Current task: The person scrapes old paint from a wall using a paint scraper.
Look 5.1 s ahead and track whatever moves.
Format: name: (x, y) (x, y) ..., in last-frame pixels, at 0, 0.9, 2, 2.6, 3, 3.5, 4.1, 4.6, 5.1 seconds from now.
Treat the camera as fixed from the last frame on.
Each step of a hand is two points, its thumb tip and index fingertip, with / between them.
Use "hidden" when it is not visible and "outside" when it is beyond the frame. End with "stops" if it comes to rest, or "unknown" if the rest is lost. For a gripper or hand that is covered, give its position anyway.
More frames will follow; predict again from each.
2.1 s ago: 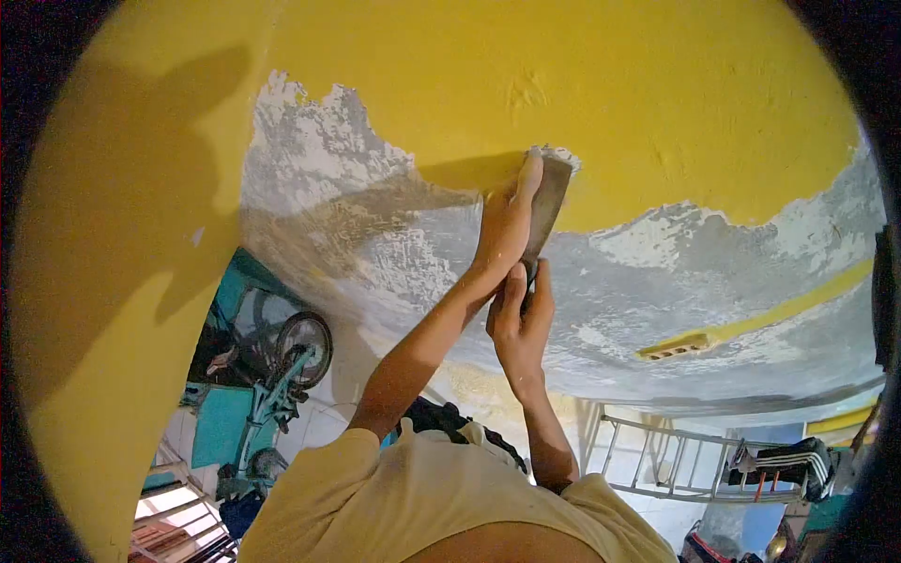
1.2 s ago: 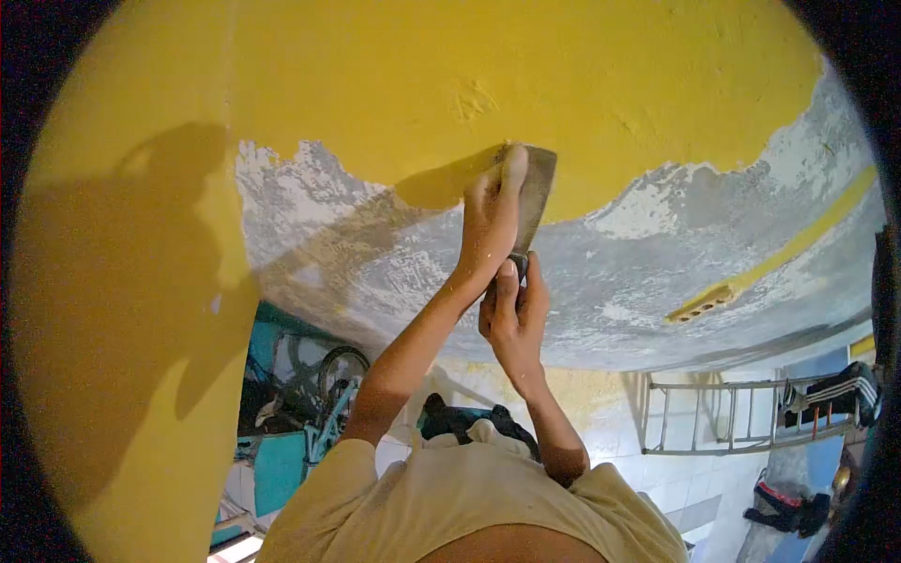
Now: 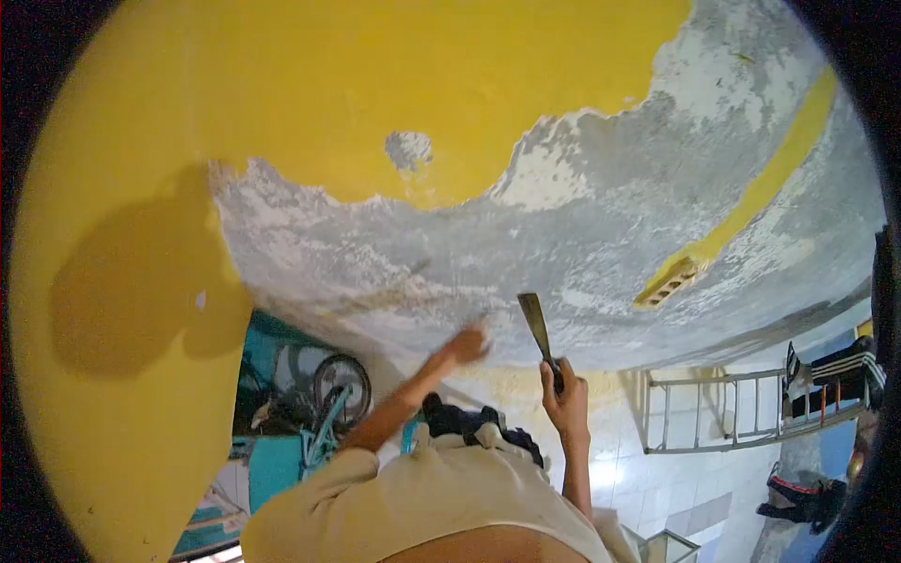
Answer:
metal paint scraper with black handle: (541, 335) (488, 253) (474, 256) (471, 257) (468, 257) (488, 369) (460, 255) (464, 252) (466, 248)
left hand: (487, 340)/(493, 328) (492, 215)/(505, 233) (479, 211)/(493, 244) (481, 211)/(490, 241) (481, 213)/(491, 243) (423, 305)/(427, 313) (363, 190)/(351, 168) stops
right hand: (546, 366)/(552, 372) (476, 287)/(459, 299) (458, 283)/(439, 297) (461, 283)/(435, 292) (454, 279)/(430, 295) (473, 384)/(484, 386) (447, 282)/(436, 287) (448, 275)/(437, 279) (448, 273)/(435, 279)

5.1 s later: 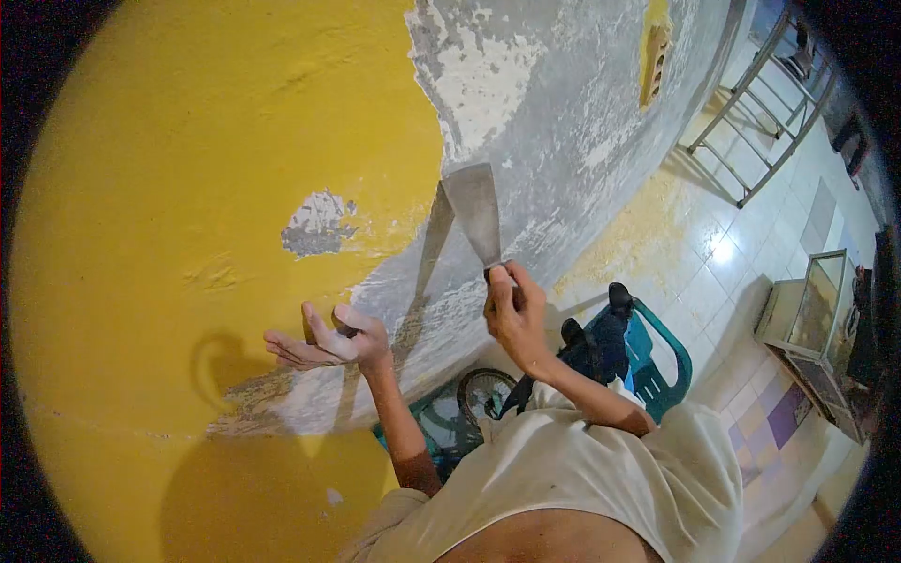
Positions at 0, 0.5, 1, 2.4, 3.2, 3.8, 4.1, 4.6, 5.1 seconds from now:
metal paint scraper with black handle: (483, 232) (480, 236) (488, 247) (495, 154) (510, 166) (505, 141) (510, 147) (535, 174) (516, 185)
left hand: (340, 307)/(304, 305) (336, 305)/(301, 303) (338, 308)/(310, 304) (339, 315)/(318, 305) (337, 314)/(317, 309) (334, 318)/(314, 309) (335, 316)/(314, 305) (489, 205)/(499, 195) (481, 138)/(508, 131)
right hand: (496, 275)/(490, 290) (491, 273)/(483, 291) (495, 272)/(484, 290) (510, 224)/(500, 242) (520, 215)/(516, 238) (528, 212)/(523, 228) (532, 201)/(531, 221) (548, 228)/(551, 232) (525, 240)/(512, 248)

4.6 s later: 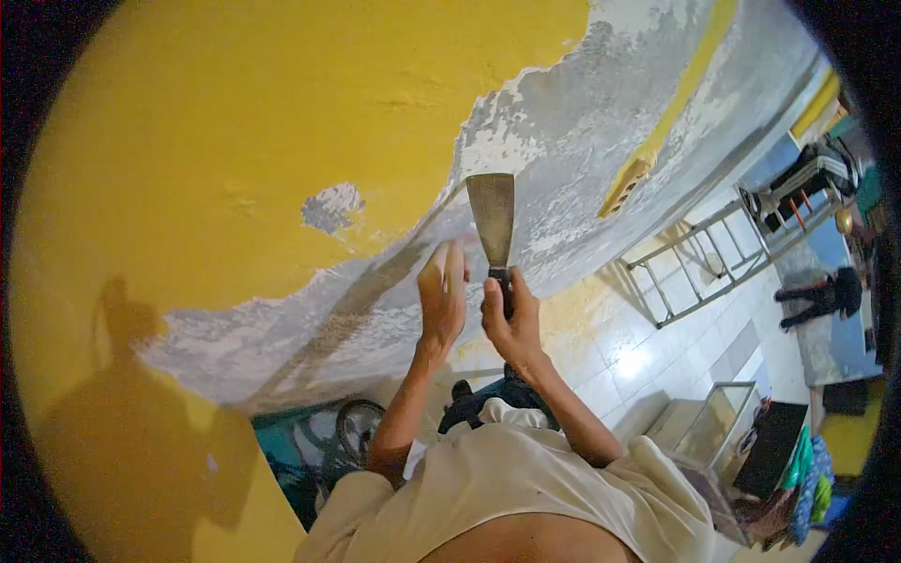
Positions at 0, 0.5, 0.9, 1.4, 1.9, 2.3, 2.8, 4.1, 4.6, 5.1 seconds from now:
metal paint scraper with black handle: (496, 239) (480, 242) (480, 243) (483, 244) (489, 227) (478, 250) (486, 224) (491, 224) (493, 233) (493, 239)
left hand: (453, 249)/(461, 245) (474, 199)/(492, 201) (473, 193)/(493, 191) (478, 191)/(497, 190) (474, 179)/(497, 186) (472, 193)/(497, 198) (466, 178)/(483, 195) (472, 159)/(493, 174) (468, 171)/(505, 181) (466, 182)/(502, 190)
right hand: (490, 282)/(490, 286) (470, 285)/(455, 288) (466, 289)/(457, 279) (474, 280)/(463, 271) (474, 273)/(462, 254) (471, 285)/(456, 277) (470, 271)/(454, 270) (490, 262)/(476, 283) (496, 275)/(478, 292) (493, 276)/(482, 296)

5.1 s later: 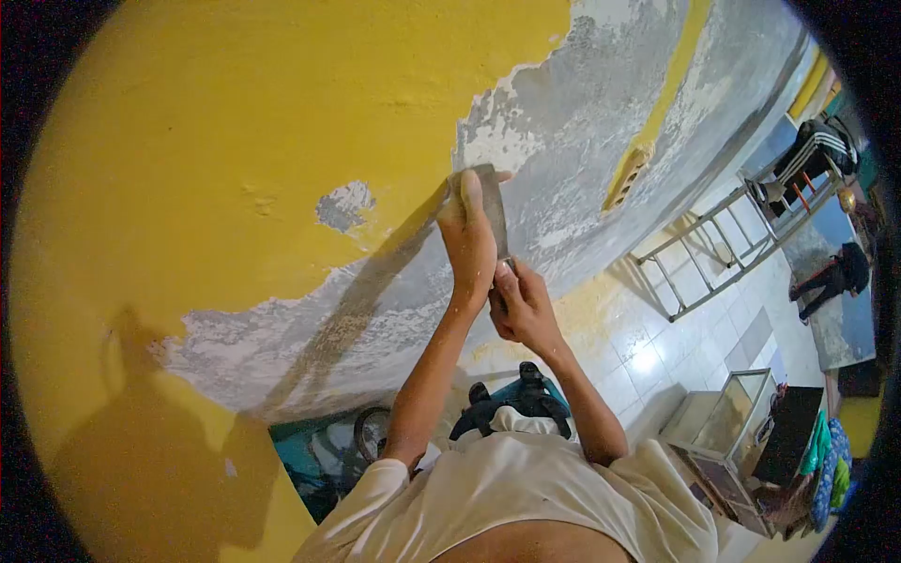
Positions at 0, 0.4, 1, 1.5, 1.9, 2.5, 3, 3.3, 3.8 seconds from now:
metal paint scraper with black handle: (498, 229) (505, 214) (506, 207) (508, 192) (513, 191) (527, 171) (537, 169) (540, 177) (543, 153)
left hand: (469, 176)/(504, 183) (476, 157)/(507, 165) (482, 146)/(510, 160) (495, 129)/(518, 143) (496, 113)/(524, 127) (510, 98)/(538, 114) (512, 96)/(547, 115) (516, 103)/(549, 114) (518, 92)/(547, 111)
right hand: (501, 265)/(492, 286) (505, 250)/(491, 270) (508, 241)/(490, 255) (510, 233)/(488, 252) (510, 220)/(490, 243) (527, 208)/(509, 234) (539, 201)/(519, 230) (544, 210)/(527, 238) (544, 201)/(525, 227)

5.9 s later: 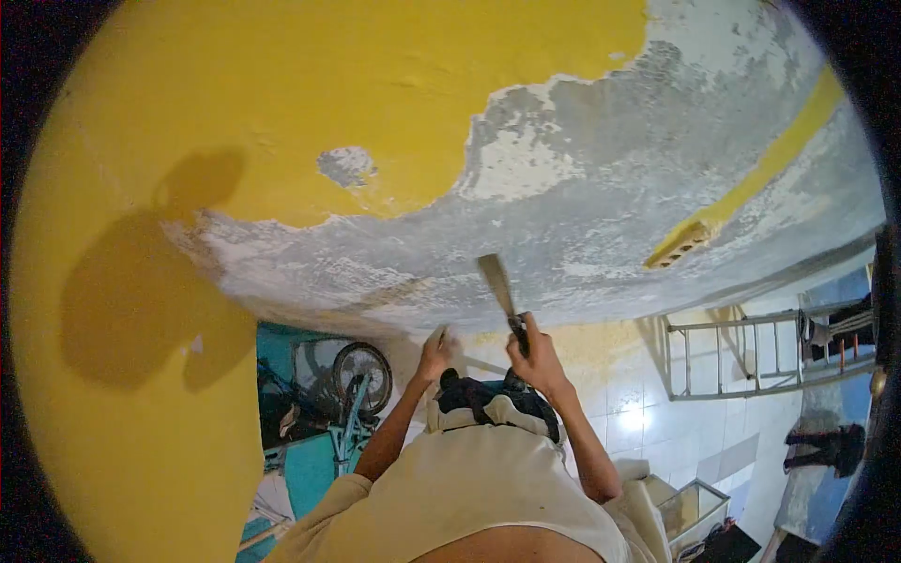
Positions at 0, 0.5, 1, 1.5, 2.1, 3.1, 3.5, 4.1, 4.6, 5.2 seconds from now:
metal paint scraper with black handle: (503, 296) (461, 258) (453, 262) (447, 261) (441, 236) (442, 263) (448, 264) (451, 255) (438, 275) (440, 275)
left hand: (449, 345)/(448, 332) (461, 226)/(483, 237) (452, 219)/(476, 243) (453, 217)/(474, 248) (440, 192)/(465, 225) (449, 219)/(472, 238) (452, 214)/(475, 237) (441, 248)/(443, 246) (328, 280)/(322, 261) (302, 288)/(293, 278)
right hand: (515, 339)/(519, 326) (446, 294)/(440, 294) (432, 291)/(427, 284) (431, 288)/(417, 296) (424, 273)/(410, 282) (425, 293)/(405, 313) (428, 294)/(408, 318) (437, 288)/(419, 313) (428, 306)/(410, 333) (426, 307)/(408, 328)

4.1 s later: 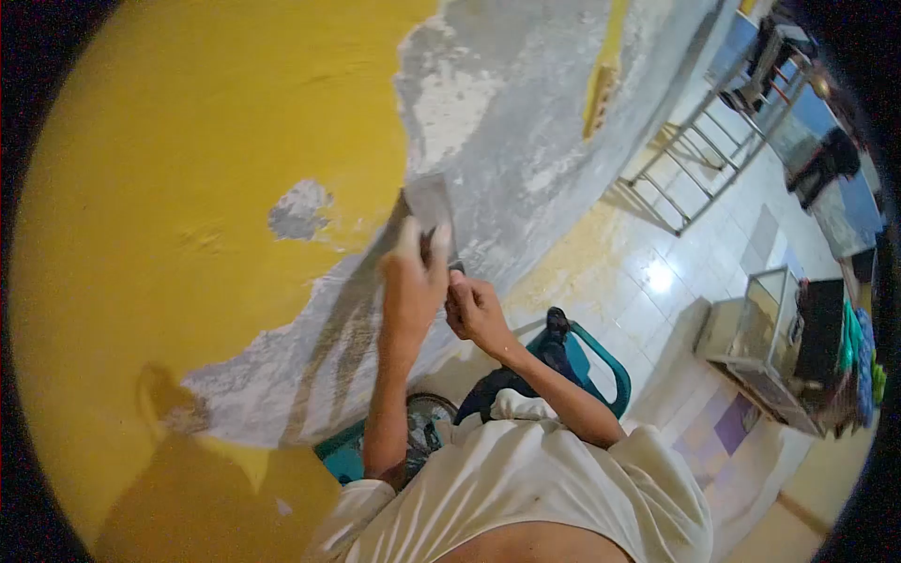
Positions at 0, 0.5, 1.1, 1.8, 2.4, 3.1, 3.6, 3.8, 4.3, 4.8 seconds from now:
metal paint scraper with black handle: (442, 236) (445, 262) (446, 262) (443, 248) (440, 247) (442, 233) (449, 249) (444, 240) (452, 237) (449, 246)
left hand: (437, 226)/(433, 228) (361, 333)/(341, 320) (333, 378)/(319, 374) (402, 272)/(404, 266) (430, 207)/(453, 219) (426, 172)/(451, 187) (431, 203)/(462, 215) (428, 191)/(459, 207) (429, 181)/(462, 196) (425, 185)/(459, 193)
right hand: (454, 273)/(455, 309) (459, 294)/(462, 333) (458, 297)/(456, 331) (454, 289)/(451, 311) (443, 290)/(435, 311) (442, 272)/(429, 296) (451, 284)/(441, 311) (447, 284)/(437, 309) (454, 274)/(443, 297) (452, 274)/(444, 296)

